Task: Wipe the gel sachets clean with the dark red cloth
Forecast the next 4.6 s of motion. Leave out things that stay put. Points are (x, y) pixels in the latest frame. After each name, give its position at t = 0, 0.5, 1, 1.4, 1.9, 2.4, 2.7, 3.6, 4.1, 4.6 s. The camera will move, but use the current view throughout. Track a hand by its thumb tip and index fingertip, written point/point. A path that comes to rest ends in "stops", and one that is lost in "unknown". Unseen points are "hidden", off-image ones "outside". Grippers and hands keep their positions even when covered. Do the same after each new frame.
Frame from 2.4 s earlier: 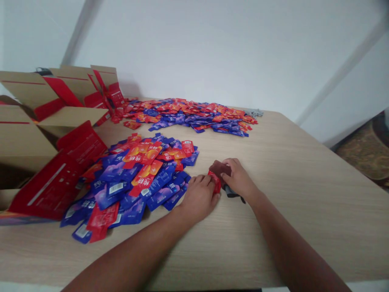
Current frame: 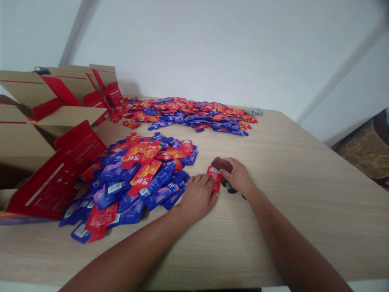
dark red cloth: (222, 167) (218, 173) (219, 170) (219, 168) (222, 162) (226, 159) (226, 159) (221, 174) stops
red and orange gel sachet: (214, 178) (215, 187) (215, 183) (215, 180) (214, 177) (215, 177) (211, 173) (213, 182) (213, 181) (214, 186)
left hand: (218, 194)/(217, 183) (218, 194)/(216, 185) (218, 194)/(217, 183) (218, 194)/(218, 180) (217, 193)/(216, 183) (216, 189)/(208, 176) (209, 184)/(207, 177) (217, 196)/(215, 194) stops
right hand: (223, 170)/(221, 162) (219, 178)/(213, 170) (220, 174)/(216, 167) (221, 172)/(218, 168) (223, 165)/(222, 162) (226, 161)/(226, 155) (226, 162)/(226, 156) (222, 179)/(219, 169) (217, 178)/(218, 164) (219, 180)/(217, 173)

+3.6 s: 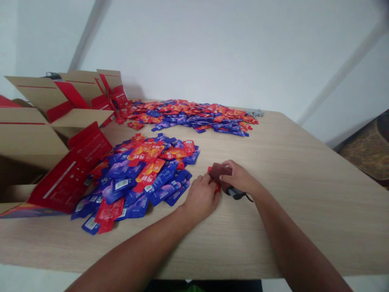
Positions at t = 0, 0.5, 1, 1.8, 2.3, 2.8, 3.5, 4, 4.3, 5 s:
dark red cloth: (221, 173) (219, 171) (219, 172) (215, 169) (218, 162) (214, 170) (216, 172) (218, 168) (218, 174) (219, 176)
right hand: (222, 177)/(220, 168) (218, 176)/(218, 163) (219, 178)/(217, 172) (216, 175)/(209, 164) (220, 166)/(215, 157) (216, 175)/(209, 165) (216, 175)/(214, 164) (218, 171)/(216, 160) (217, 177)/(211, 167) (218, 180)/(210, 170)

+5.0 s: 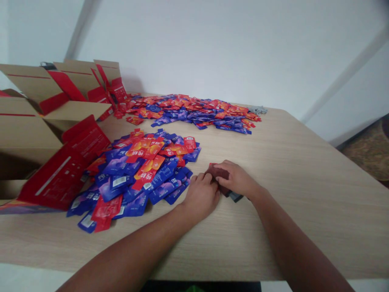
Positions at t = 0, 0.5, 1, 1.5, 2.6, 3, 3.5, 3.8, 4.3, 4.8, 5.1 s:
dark red cloth: (221, 175) (217, 166) (219, 162) (230, 161) (232, 160) (220, 173) (221, 174) (219, 175) (226, 173) (219, 177) (223, 170)
red and orange gel sachet: (214, 176) (214, 176) (214, 173) (221, 183) (215, 176) (214, 182) (213, 180) (213, 183) (214, 175) stops
left hand: (219, 191)/(217, 189) (219, 192)/(217, 187) (218, 192)/(218, 187) (215, 190)/(223, 182) (217, 188)/(212, 182) (215, 188)/(211, 184) (215, 188)/(211, 184) (214, 188)/(211, 186) (214, 188)/(211, 183) stops
right hand: (219, 179)/(212, 169) (218, 168)/(214, 159) (219, 165)/(217, 159) (229, 163)/(230, 155) (232, 163)/(231, 153) (220, 176)/(214, 165) (220, 168)/(215, 163) (217, 177)/(210, 169) (223, 167)/(220, 160) (214, 174)/(209, 167) (220, 166)/(216, 161)

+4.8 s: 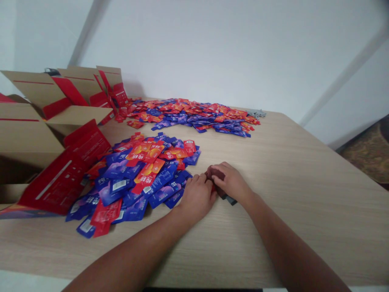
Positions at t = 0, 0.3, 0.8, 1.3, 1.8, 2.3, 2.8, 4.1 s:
dark red cloth: (219, 180) (222, 173) (227, 171) (224, 176) (226, 172) (226, 175) (229, 172) (226, 176)
right hand: (214, 177)/(209, 170) (219, 169)/(216, 164) (226, 164)/(225, 157) (220, 172)/(216, 165) (223, 169)/(222, 162) (222, 171)/(221, 165) (227, 165)/(227, 159) (222, 171)/(221, 165)

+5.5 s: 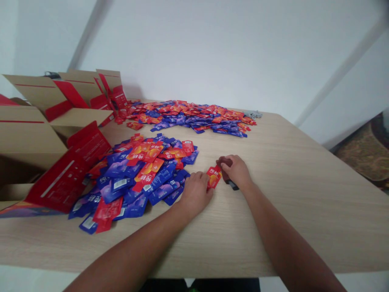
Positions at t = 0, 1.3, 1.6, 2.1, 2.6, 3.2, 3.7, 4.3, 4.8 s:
dark red cloth: (226, 170) (226, 168) (225, 167) (224, 166) (223, 156) (224, 158) (224, 163) (227, 165) (226, 168)
red and orange gel sachet: (213, 176) hidden (115, 161) stops
purple gel sachet: hidden hidden hidden hidden hidden (213, 134) (213, 151) (212, 184) (212, 186)
right hand: (223, 164)/(224, 160) (222, 164)/(223, 159) (222, 164)/(222, 160) (217, 168)/(214, 161) (217, 165)/(216, 159) (217, 164)/(216, 159) (219, 162)/(218, 159) (226, 159)/(226, 158) (224, 165)/(225, 156)

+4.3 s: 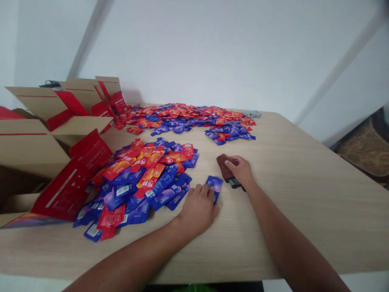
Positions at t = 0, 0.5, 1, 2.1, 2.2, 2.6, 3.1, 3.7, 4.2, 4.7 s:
dark red cloth: (227, 168) (226, 171) (227, 172) (235, 174) stops
purple gel sachet: (213, 187) (214, 189) (214, 191) (210, 175) (209, 169) (208, 184) (208, 191) (210, 198) (207, 194) (207, 187)
left hand: (219, 206)/(216, 194) (227, 206)/(224, 184) (218, 201)/(218, 186) (207, 182)/(200, 163) unknown
right hand: (227, 161)/(227, 160) (224, 167)/(225, 158) (225, 168)/(226, 158) (214, 178)/(215, 177) (211, 175)/(215, 175) (208, 174)/(213, 181) (209, 173)/(216, 183) (209, 173)/(210, 176) (208, 175)/(210, 180) (209, 173)/(212, 180)

